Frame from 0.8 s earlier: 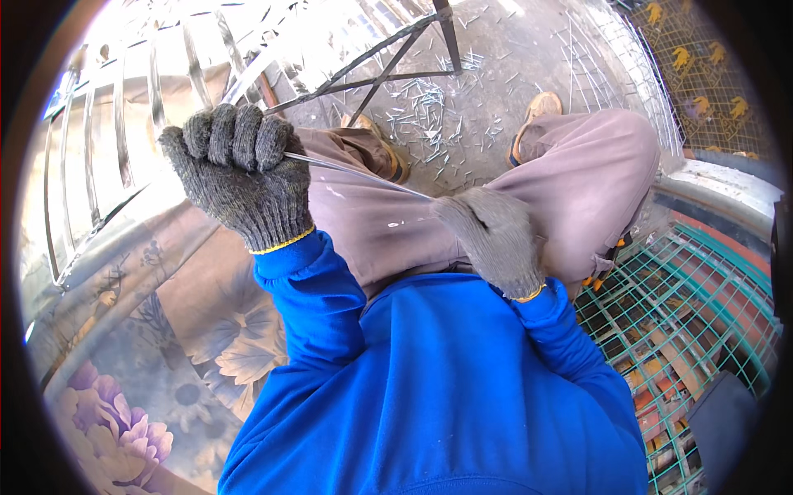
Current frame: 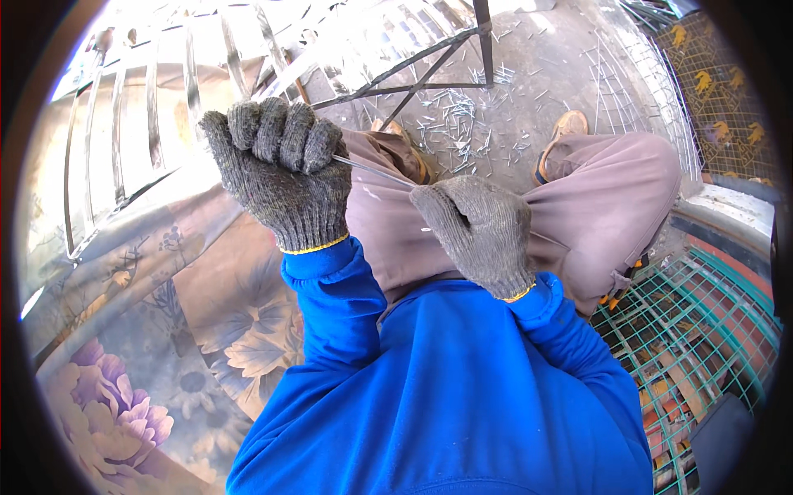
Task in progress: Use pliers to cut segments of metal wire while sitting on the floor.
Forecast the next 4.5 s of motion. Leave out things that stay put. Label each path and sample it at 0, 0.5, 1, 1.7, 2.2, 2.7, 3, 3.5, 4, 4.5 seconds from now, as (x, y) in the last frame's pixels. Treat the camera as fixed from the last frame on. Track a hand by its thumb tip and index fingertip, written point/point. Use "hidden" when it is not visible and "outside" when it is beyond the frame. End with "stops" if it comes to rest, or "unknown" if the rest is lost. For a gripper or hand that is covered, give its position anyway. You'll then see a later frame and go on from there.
thin straight metal wire: (378, 172) (389, 179) (377, 171) (297, 170) (292, 185) (302, 174) (315, 157) (377, 153) (392, 117) (373, 140)
left hand: (208, 118)/(243, 159) (229, 108)/(253, 149) (203, 123)/(232, 156) (162, 145)/(175, 160) (158, 156)/(177, 114) (192, 111)/(207, 99) (180, 118)/(193, 101) (255, 36)/(258, 44) (273, 31)/(276, 41) (276, 30)/(279, 41)
right hand: (422, 198)/(433, 198) (421, 206)/(435, 200) (426, 206)/(434, 202) (333, 198)/(339, 181) (338, 214)/(343, 203) (339, 208)/(348, 196) (429, 192)/(428, 172) (475, 339)/(429, 255) (472, 185)/(477, 139) (423, 265)/(431, 152)

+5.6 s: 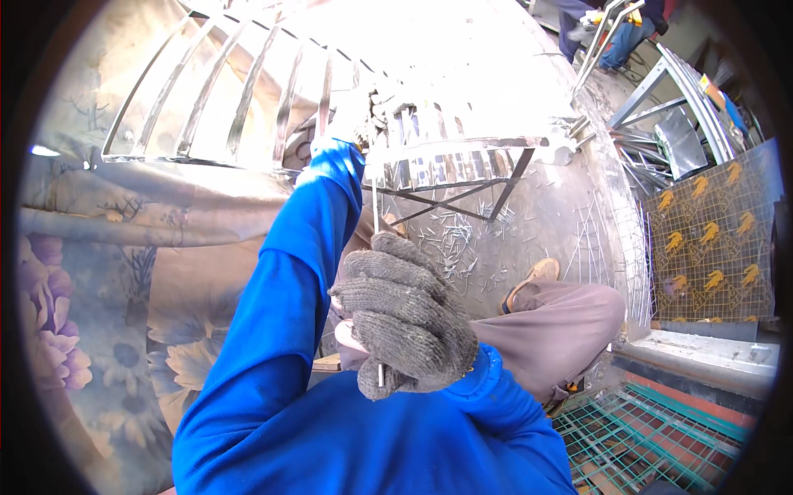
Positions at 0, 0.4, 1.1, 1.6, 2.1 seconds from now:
thin straight metal wire: (375, 217) (371, 213) (560, 222) (493, 265) (446, 250)
left hand: (363, 92)/(361, 104) (361, 90)/(360, 102) (390, 117)/(379, 111) (385, 99)/(393, 101) (384, 99)/(390, 102)
right hand: (352, 383)/(342, 329) (371, 359)/(364, 298) (663, 313)/(661, 286) (555, 389)/(526, 368) (449, 403)/(444, 369)

